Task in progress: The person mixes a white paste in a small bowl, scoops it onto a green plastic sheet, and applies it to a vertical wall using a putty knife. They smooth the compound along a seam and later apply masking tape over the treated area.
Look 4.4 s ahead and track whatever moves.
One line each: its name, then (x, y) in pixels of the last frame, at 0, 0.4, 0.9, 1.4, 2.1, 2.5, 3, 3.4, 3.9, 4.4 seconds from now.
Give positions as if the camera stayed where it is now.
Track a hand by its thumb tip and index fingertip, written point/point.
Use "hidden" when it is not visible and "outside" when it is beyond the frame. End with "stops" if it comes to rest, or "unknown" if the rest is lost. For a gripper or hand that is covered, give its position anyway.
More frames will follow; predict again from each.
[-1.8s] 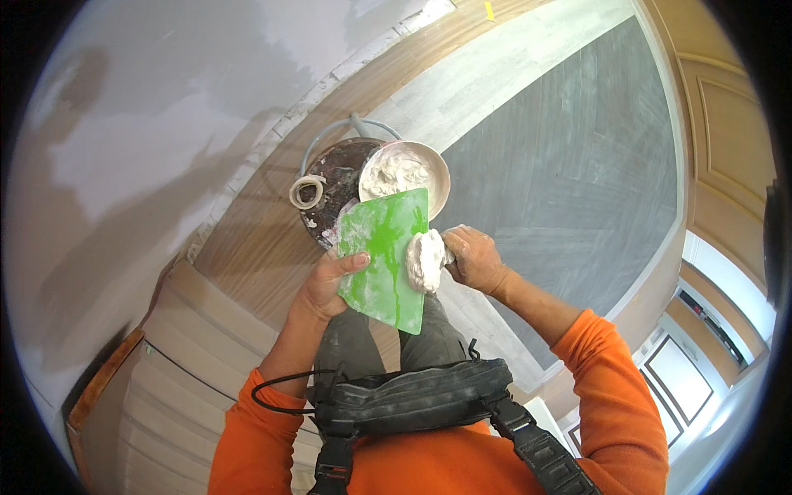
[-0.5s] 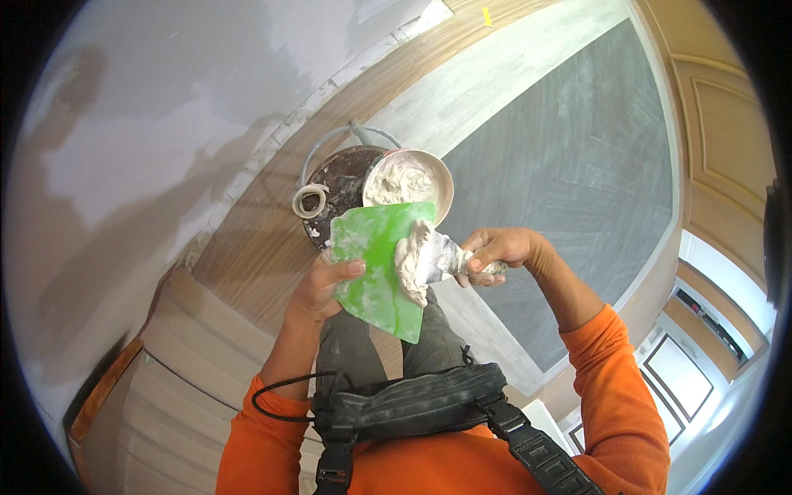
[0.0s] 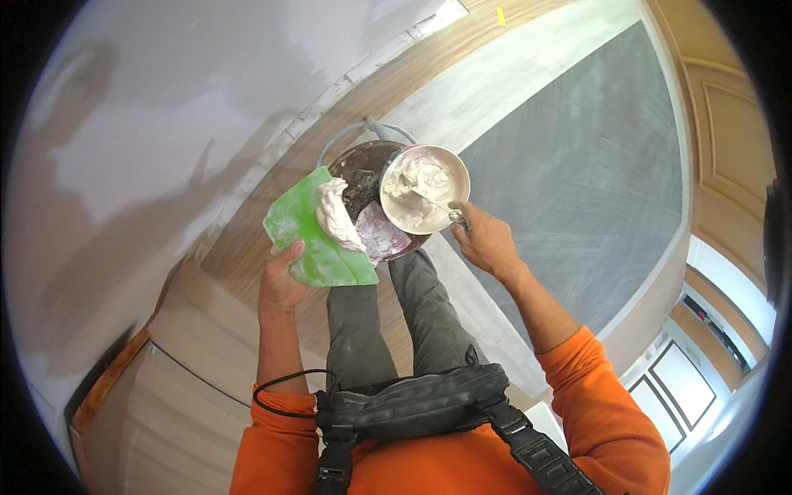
green plastic sheet: (317, 234) (329, 256) (342, 255) (337, 251) (335, 250) (349, 249) (343, 255) (341, 245) (347, 248) (284, 282)
metal putty knife: (450, 213) (470, 198) (450, 207) (431, 209) (448, 215) (412, 206) (421, 218) (435, 234) (440, 222) (430, 218)
small bowl of white paste: (424, 189) (424, 189) (423, 192) (404, 201) (397, 205) stops
purple plastic scraper: (381, 231) (381, 231) (381, 231) (381, 231) hidden hidden hidden hidden hidden (347, 244)
left hand: (300, 244)/(306, 217) (310, 265)/(317, 248) (326, 262)/(334, 247) (323, 258)/(331, 243) (320, 257)/(326, 241) (328, 255)/(343, 239) (321, 261)/(336, 243) (323, 253)/(333, 238) (325, 253)/(338, 233) (257, 286)/(274, 271)
right hand: (453, 226)/(456, 218) (487, 214)/(485, 207) (460, 210)/(458, 206) (444, 214)/(436, 204) (462, 224)/(453, 210) (430, 213)/(416, 203) (432, 222)/(419, 210) (471, 244)/(451, 232) (465, 240)/(439, 226) (372, 285)/(350, 264)

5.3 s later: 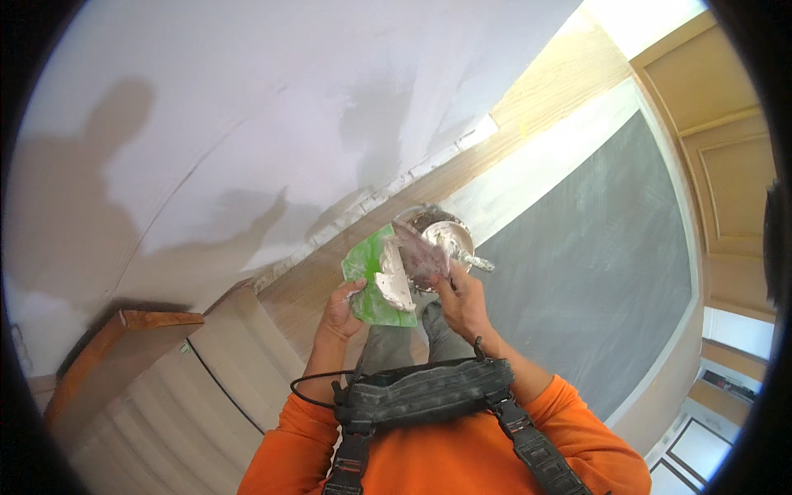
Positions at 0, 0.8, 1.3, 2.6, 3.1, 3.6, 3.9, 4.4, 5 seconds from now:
green plastic sheet: (380, 277) (433, 229) (359, 225) hidden hidden hidden hidden (275, 317) (276, 336)
purple plastic scraper: (421, 255) (465, 248) (521, 156) (538, 6) (544, 14) (545, 24) (539, 15) (553, 18) (541, 26)
left hand: (360, 279)/(375, 268) (406, 218)/(420, 211) (332, 225)/(348, 206) (286, 288)/(292, 282) (282, 303)/(289, 298) (281, 314)/(289, 310) (277, 325)/(285, 321) (277, 338)/(286, 334) (278, 357)/(283, 351)
right hand: (432, 279)/(426, 255) (494, 266)/(474, 255) (542, 173)/(532, 151) (542, 16)/(559, 6) (552, 24)/(564, 10) (559, 21)/(552, 21) (552, 15)/(549, 15) (558, 26)/(561, 16) (551, 36)/(557, 21)

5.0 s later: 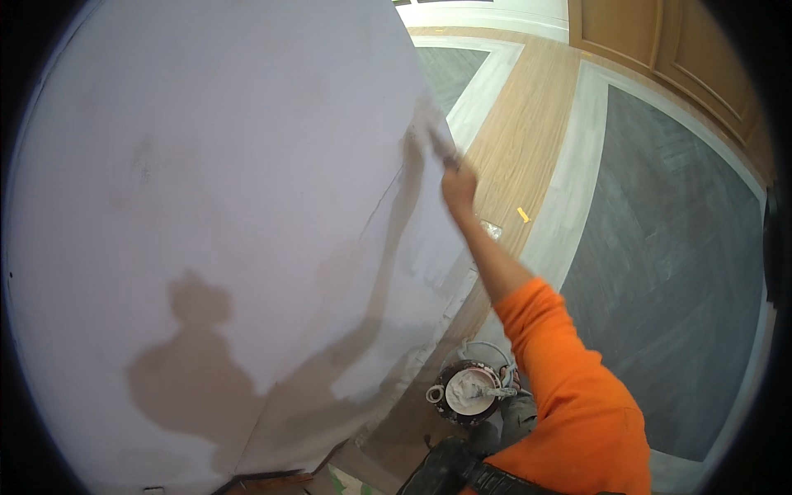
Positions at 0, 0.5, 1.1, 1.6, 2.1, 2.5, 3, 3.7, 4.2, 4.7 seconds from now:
green plastic sheet: (350, 484) (351, 486) (358, 483) (359, 486) (361, 484) (351, 476) (345, 423) (366, 396) (349, 435) (345, 441)
purple plastic scraper: (442, 146) (409, 169) (413, 180) (385, 160) (439, 171) (394, 198) (373, 250) (390, 422) (394, 222) (393, 202)
left hand: outside/(359, 493) outside/(352, 492) outside/(354, 490) (356, 492)/(354, 487) outside/(358, 491) (339, 483)/(343, 475) (324, 427)/(335, 417) (346, 397)/(361, 387) (327, 438)/(339, 427) (320, 447)/(334, 437)
right hand: (448, 159)/(441, 138) (422, 185)/(404, 169) (426, 186)/(412, 168) (390, 134)/(387, 140) (436, 182)/(436, 169) (399, 183)/(396, 186) (381, 253)/(375, 249) (395, 419)/(387, 412) (397, 217)/(397, 212) (392, 188)/(397, 190)

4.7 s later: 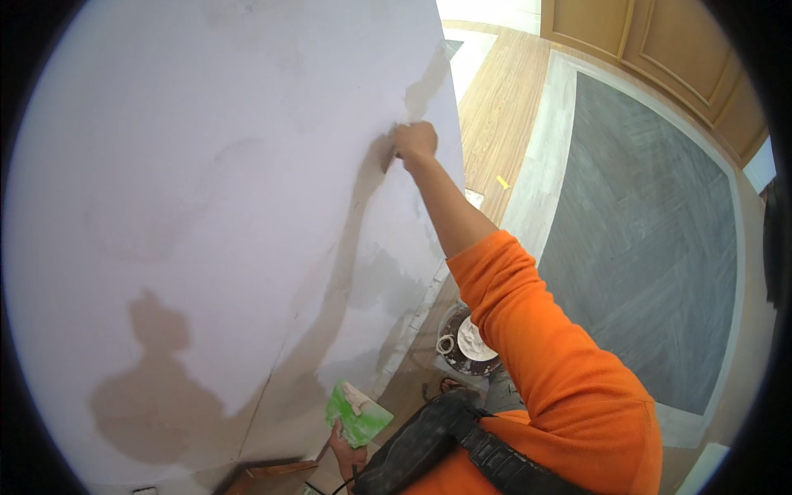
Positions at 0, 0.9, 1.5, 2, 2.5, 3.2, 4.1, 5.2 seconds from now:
green plastic sheet: (356, 413) (351, 436) (353, 435) (354, 432) (357, 445) (348, 397) (345, 417) (339, 423)
purple plastic scraper: (392, 147) (361, 208) (380, 239) (399, 204) (443, 135) (356, 375) (353, 236) (372, 220)
left hand: (332, 424)/(343, 412) (334, 443)/(341, 431) (335, 441)/(342, 431) (335, 439)/(342, 428) (338, 449)/(346, 440) (328, 404)/(337, 393) (321, 419)/(335, 409) (319, 425)/(330, 415)
right hand: (393, 133)/(395, 138) (371, 204)/(371, 193) (385, 227)/(384, 231) (396, 188)/(397, 196) (437, 142)/(437, 136) (376, 366)/(362, 359) (357, 241)/(357, 234) (373, 199)/(370, 205)

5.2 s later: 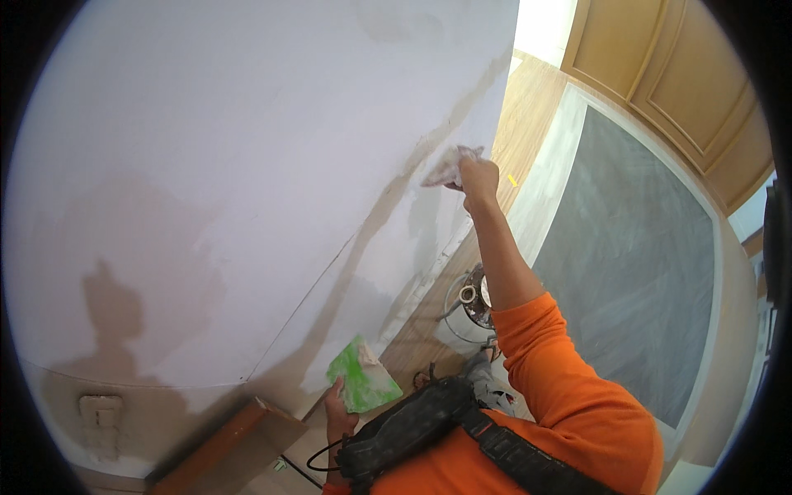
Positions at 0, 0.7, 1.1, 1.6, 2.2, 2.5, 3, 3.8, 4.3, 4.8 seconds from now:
green plastic sheet: (363, 376) (367, 375) (369, 375) (374, 375) (377, 376) (368, 358) (371, 354) (363, 386) (363, 390) (359, 394)
purple plastic scraper: (450, 168) (420, 175) (426, 179) (423, 216) (402, 209) (398, 306) (415, 363) (391, 249) (329, 277) (353, 265)
left hand: (342, 375)/(353, 366) (343, 376)/(355, 368) (347, 374)/(358, 367) (350, 375)/(361, 366) (351, 378)/(361, 368) (338, 364)/(352, 353) (350, 356)/(359, 348) (339, 385)/(351, 378) (339, 386)/(349, 380) (337, 390)/(347, 384)
right hand: (458, 149)/(450, 155) (429, 165)/(423, 168) (432, 175)/(424, 177) (423, 203)/(417, 202) (406, 198)/(399, 200) (413, 301)/(402, 293) (431, 357)/(414, 352) (388, 241)/(382, 240) (332, 268)/(329, 270) (360, 258)/(353, 259)

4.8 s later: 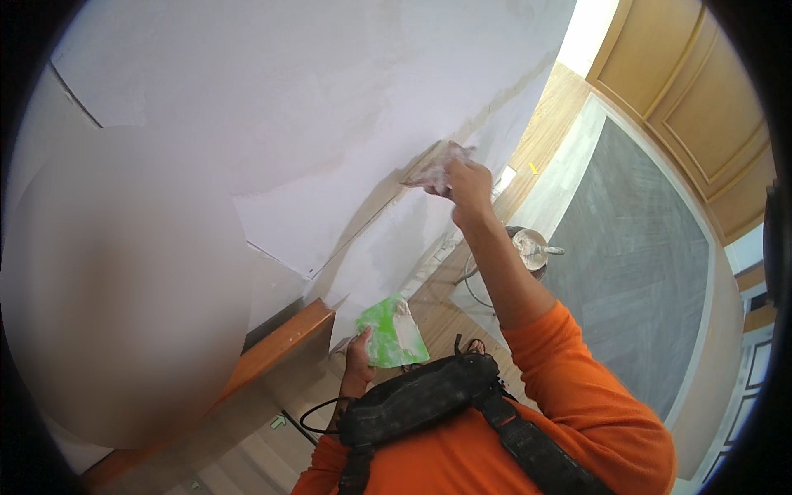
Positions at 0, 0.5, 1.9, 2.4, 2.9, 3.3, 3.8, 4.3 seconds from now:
green plastic sheet: (392, 334) (396, 336) (372, 363) (371, 366) (371, 367) (375, 365) (378, 349) (384, 345)
purple plastic scraper: (437, 168) (449, 207) (418, 288) (406, 275) (448, 330) (494, 328) (440, 249) (382, 211)
left hand: (370, 327)/(378, 323) (374, 329)/(383, 325) (350, 359)/(358, 353) (348, 363)/(357, 357) (349, 363)/(359, 359) (354, 359)/(362, 355) (355, 342)/(364, 337) (363, 339)/(370, 332)
right hand: (447, 162)/(438, 163) (460, 206)/(450, 204) (410, 258)/(415, 255) (399, 241)/(405, 239) (436, 308)/(438, 307) (493, 304)/(496, 313) (458, 236)/(456, 235) (390, 190)/(384, 198)

